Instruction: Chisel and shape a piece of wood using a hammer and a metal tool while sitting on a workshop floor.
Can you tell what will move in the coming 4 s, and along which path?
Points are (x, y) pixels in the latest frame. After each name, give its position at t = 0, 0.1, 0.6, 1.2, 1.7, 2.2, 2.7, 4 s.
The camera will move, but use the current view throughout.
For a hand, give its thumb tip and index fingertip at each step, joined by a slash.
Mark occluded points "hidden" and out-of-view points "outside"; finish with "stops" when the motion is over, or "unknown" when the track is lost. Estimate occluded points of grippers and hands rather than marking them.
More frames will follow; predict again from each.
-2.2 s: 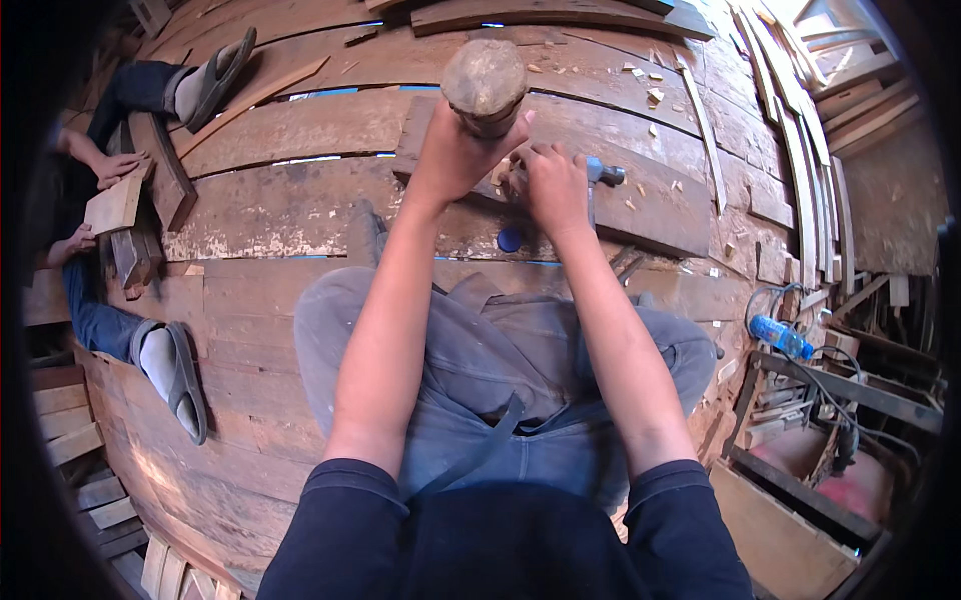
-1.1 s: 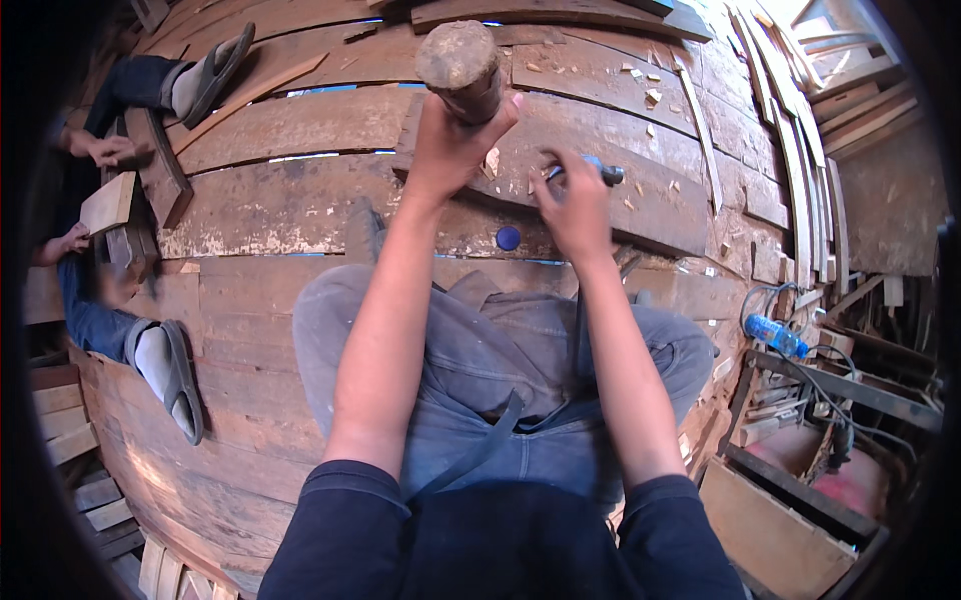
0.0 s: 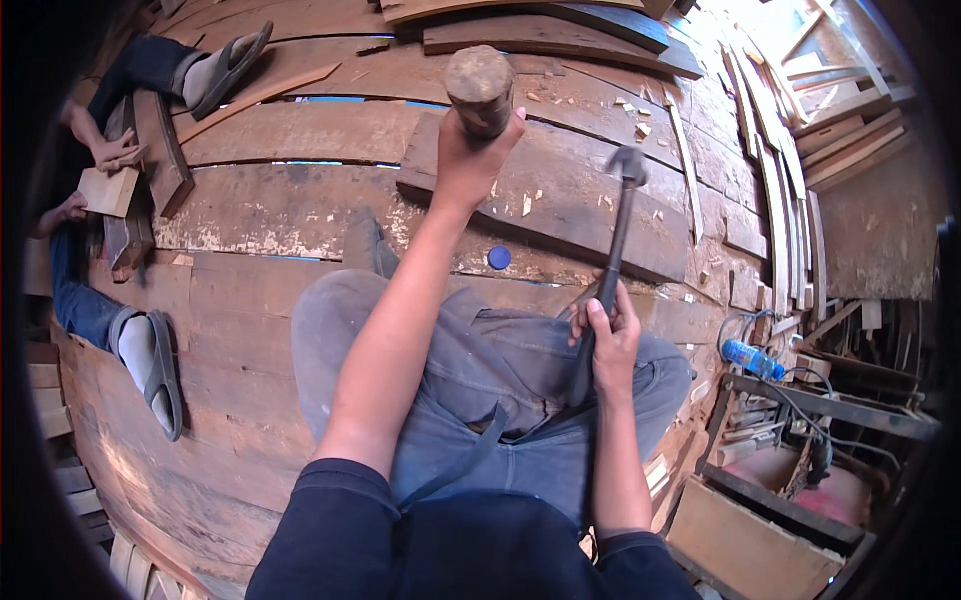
wooden-handled chisel: (482, 108) (483, 109) (530, 137) (553, 139) (554, 145) (555, 147) (556, 154) (477, 140)
black-handled claw hammer: (613, 262) (619, 259) (880, 353) (682, 281) (687, 285) (787, 318) (889, 449) (649, 312)
left hand: (523, 116)/(507, 119) (526, 119)/(509, 120) (557, 148)/(543, 111) (568, 155)/(555, 105) (567, 165)/(559, 111) (569, 164)/(563, 115) (568, 170)/(569, 124) (515, 153)/(499, 151)
right hand: (588, 298)/(588, 281) (598, 296)/(596, 285) (828, 395)/(770, 374) (694, 350)/(685, 364) (679, 343)/(668, 357) (746, 363)/(714, 369) (826, 477)/(795, 428) (635, 334)/(607, 350)

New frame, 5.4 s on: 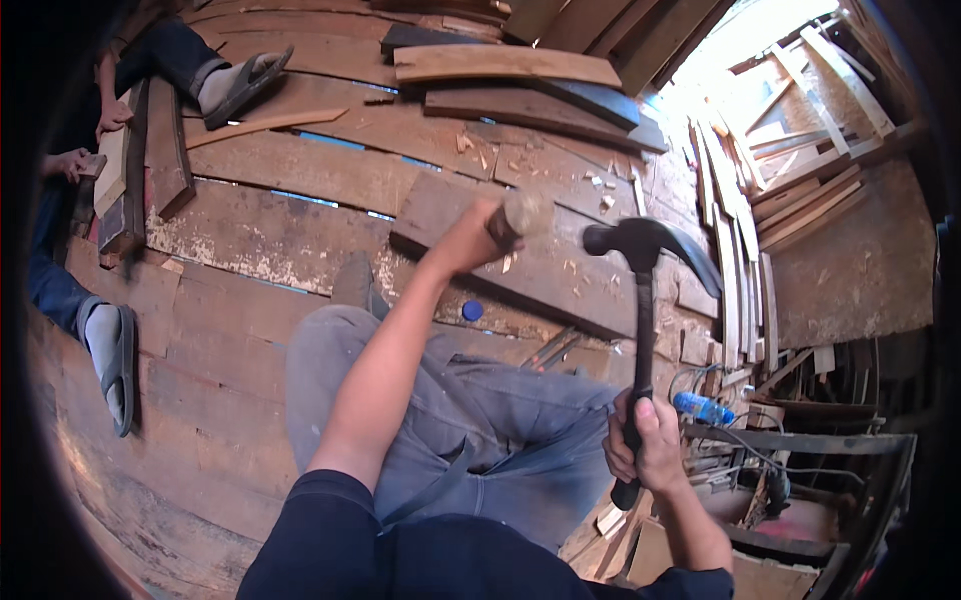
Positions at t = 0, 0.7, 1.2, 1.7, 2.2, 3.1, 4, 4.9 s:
wooden-handled chisel: (508, 223) (501, 229) (527, 238) (556, 268) (558, 266) (507, 214) (556, 237) (538, 200)
black-handled claw hammer: (644, 345) (601, 405) (676, 393) (646, 350) (630, 367) (600, 416) stops
left hand: (523, 246)/(525, 219) (540, 240)/(527, 234) (558, 255)/(548, 236) (572, 282)/(578, 254) (574, 277)/(579, 253) (550, 226)/(527, 219) (578, 254)/(575, 241) (566, 215)/(553, 212)
right hand: (645, 397)/(621, 422) (600, 425)/(585, 445) (661, 429)/(638, 433) (648, 406)/(627, 429) (625, 421)/(612, 443) (599, 436)/(595, 457) stops

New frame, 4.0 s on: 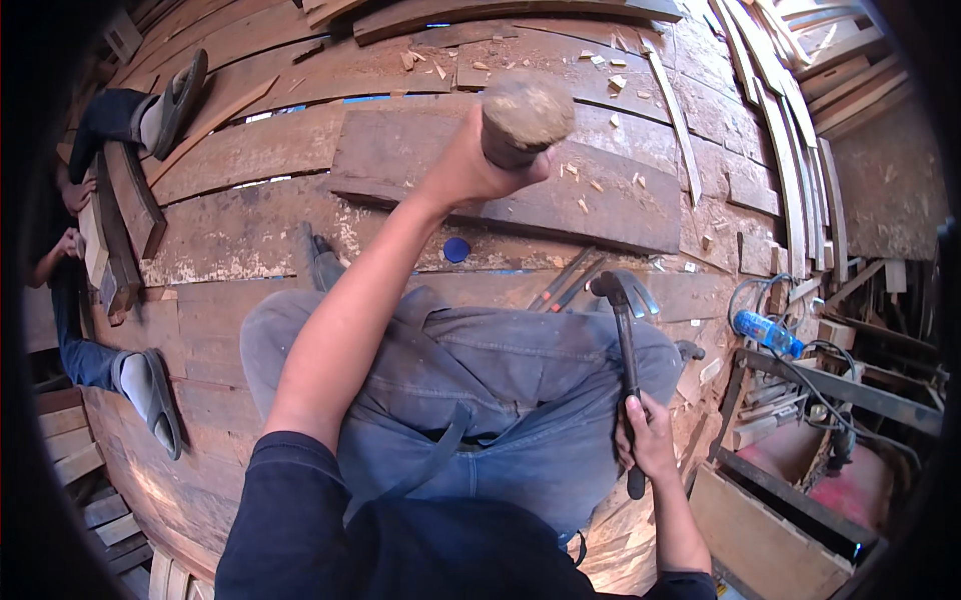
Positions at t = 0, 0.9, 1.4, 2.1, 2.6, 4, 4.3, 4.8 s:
wooden-handled chisel: (510, 142) (465, 99) (483, 108) (508, 135) (530, 146) (430, 92) (398, 81) (441, 104)
black-handled claw hammer: (629, 367) (630, 367) (635, 370) (643, 374) (908, 353) (644, 392) (652, 374) (654, 373)
left hand: (550, 159)/(542, 141) (511, 108)/(495, 109) (524, 135)/(517, 126) (541, 157)/(531, 134) (552, 182)/(547, 147) (481, 91)/(468, 89) (452, 69)/(428, 77) (480, 117)/(465, 108)

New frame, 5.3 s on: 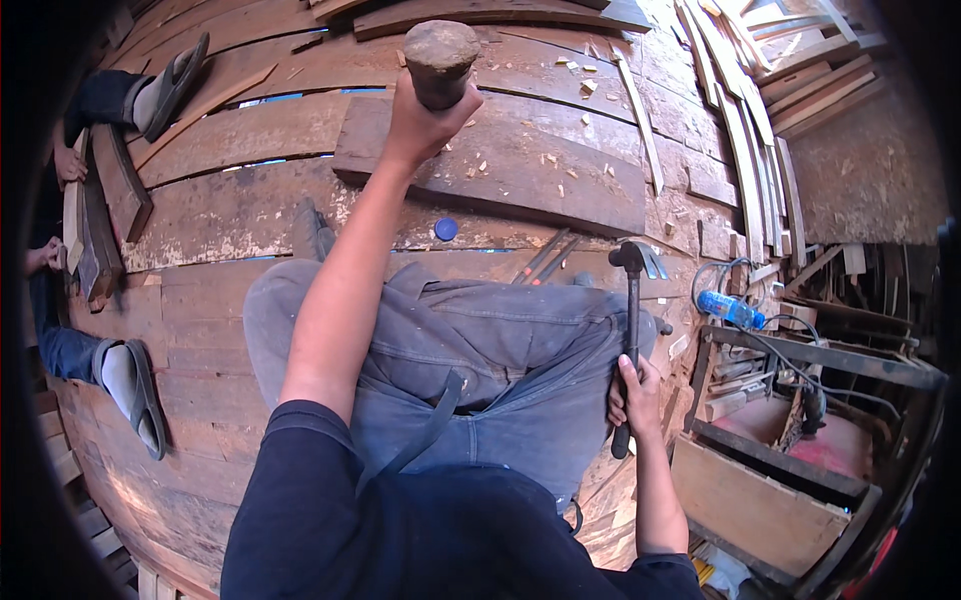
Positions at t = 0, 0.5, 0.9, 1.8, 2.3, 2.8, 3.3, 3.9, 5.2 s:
wooden-handled chisel: (438, 85) (444, 87) (447, 85) (469, 92) (481, 88) (484, 88) (484, 89) (354, 83) (243, 177)
black-handled claw hammer: (632, 336) (633, 334) (633, 333) (631, 330) (838, 231) (840, 164) (707, 151) (593, 262) (560, 272)
left hand: (479, 91)/(469, 89) (480, 96)/(468, 90) (484, 96)/(470, 91) (496, 105)/(482, 87) (503, 112)/(491, 90) (506, 109)/(496, 89) (507, 107)/(492, 92) (373, 49)/(361, 52) (206, 154)/(205, 165)
right hand: (625, 356)/(622, 374) (625, 355)/(622, 375) (625, 355)/(625, 378) (634, 353)/(606, 378) (729, 327)/(662, 324) (780, 208)/(696, 243) (669, 201)/(622, 242) (579, 271)/(571, 295) (543, 281)/(543, 283)

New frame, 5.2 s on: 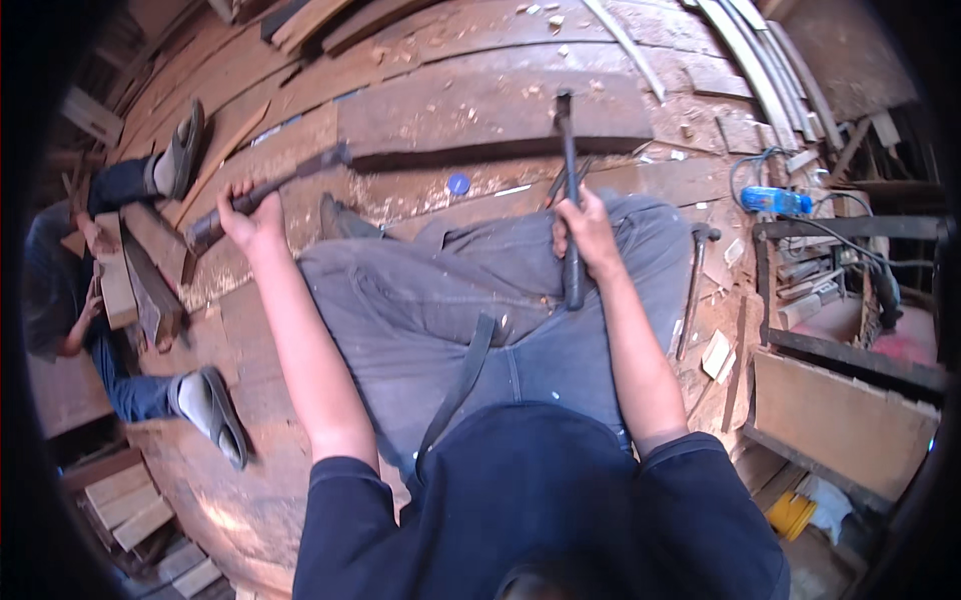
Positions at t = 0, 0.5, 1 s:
wooden-handled chisel: (263, 192) (280, 195) (278, 176)
black-handled claw hammer: (571, 187) (538, 189) (533, 182)
left hand: (225, 184)/(227, 193) (262, 165)/(258, 173) (248, 148)/(247, 158)
right hand: (557, 200)/(558, 203) (538, 225)/(541, 200) (522, 224)/(541, 175)

